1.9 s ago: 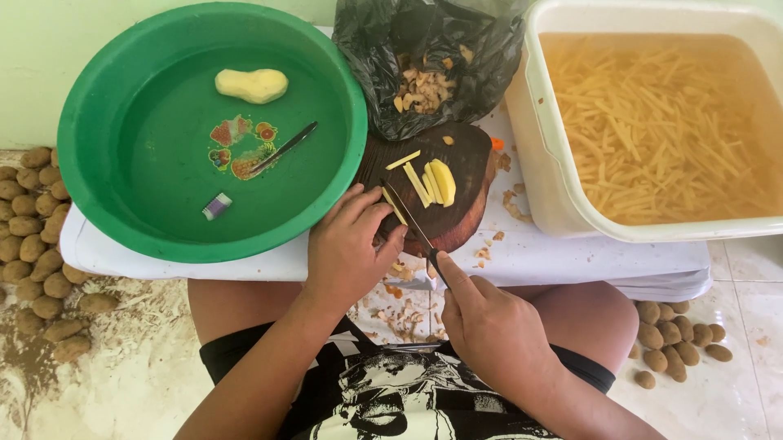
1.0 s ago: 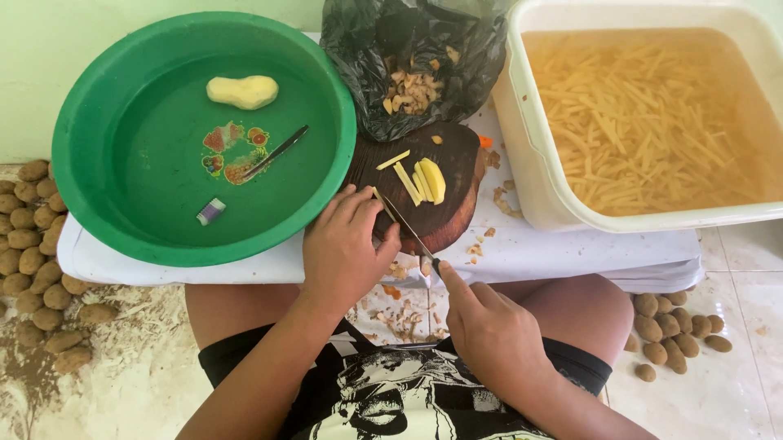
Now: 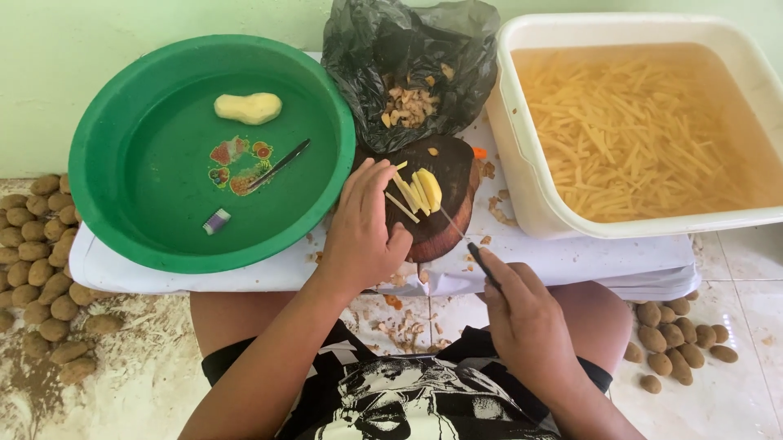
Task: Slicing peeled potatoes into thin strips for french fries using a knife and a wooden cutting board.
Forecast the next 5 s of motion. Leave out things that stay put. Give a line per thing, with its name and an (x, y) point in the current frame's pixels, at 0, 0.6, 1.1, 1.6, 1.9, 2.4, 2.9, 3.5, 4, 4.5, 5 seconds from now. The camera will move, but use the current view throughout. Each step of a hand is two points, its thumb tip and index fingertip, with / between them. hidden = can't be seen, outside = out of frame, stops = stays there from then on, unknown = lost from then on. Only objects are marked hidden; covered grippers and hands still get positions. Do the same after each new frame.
black-handled kitchen knife: (466, 241) (460, 237) (452, 229) (459, 227) (458, 225) (453, 228) (450, 226) (453, 234) (446, 228) (438, 234) (438, 234)
bunch of freshly cut potato strips: (406, 196) (413, 195) (412, 195) (419, 196) (423, 199) (421, 202) (419, 201) (421, 204) (406, 197) stops
left hand: (396, 226)/(394, 169) (400, 210)/(395, 194) (405, 214)/(409, 185) (419, 222)/(417, 193) (425, 224)/(424, 188) (419, 228)/(422, 192) (420, 228)/(422, 191) (421, 227)/(421, 190) (410, 238)/(386, 193) (420, 247)/(403, 196) (400, 221)/(375, 170)
right hand: (492, 292)/(484, 253) (485, 296)/(486, 253) (473, 280)/(473, 238) (485, 283)/(486, 243) (483, 280)/(483, 240) (476, 280)/(478, 241) (475, 280)/(472, 240) (479, 295)/(480, 255) (466, 272)/(462, 236) (467, 276)/(452, 242) (463, 290)/(457, 251)

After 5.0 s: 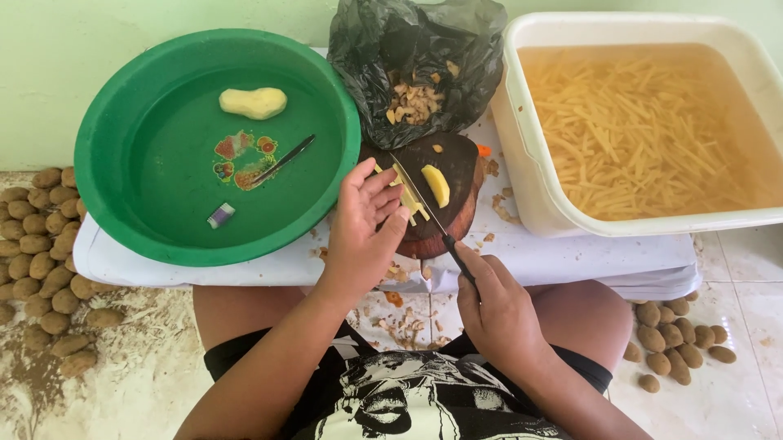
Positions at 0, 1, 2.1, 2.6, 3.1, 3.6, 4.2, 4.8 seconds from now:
black-handled kitchen knife: (440, 229) (449, 229) (457, 228) (442, 227) (433, 233) (495, 209) outside outside
bunch of freshly cut potato strips: (405, 196) (408, 198) (412, 204) (404, 202) (403, 201) (473, 162) (661, 123) hidden
left hand: (402, 215)/(377, 164) (398, 188)/(401, 166) (403, 224)/(400, 169) (389, 226)/(402, 170) (394, 217)/(402, 176) (467, 178)/(489, 153) (649, 133)/(658, 125) (591, 189)/(628, 139)
right hand: (465, 284)/(459, 245) (480, 288)/(476, 247) (480, 283)/(482, 248) (475, 268)/(464, 237) (466, 271)/(453, 242) (528, 264)/(518, 226) outside outside

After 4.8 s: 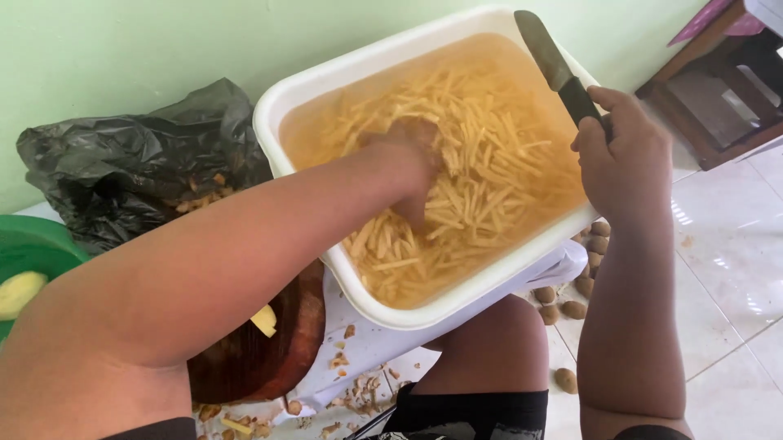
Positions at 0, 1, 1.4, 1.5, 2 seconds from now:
handful of soaked potato strips: (438, 165) (482, 139) (448, 112) (452, 111) hidden
left hand: (414, 239)/(442, 165) (484, 153)/(481, 125) (443, 121)/(449, 112) (444, 120)/(453, 113) (432, 241)/(463, 201)

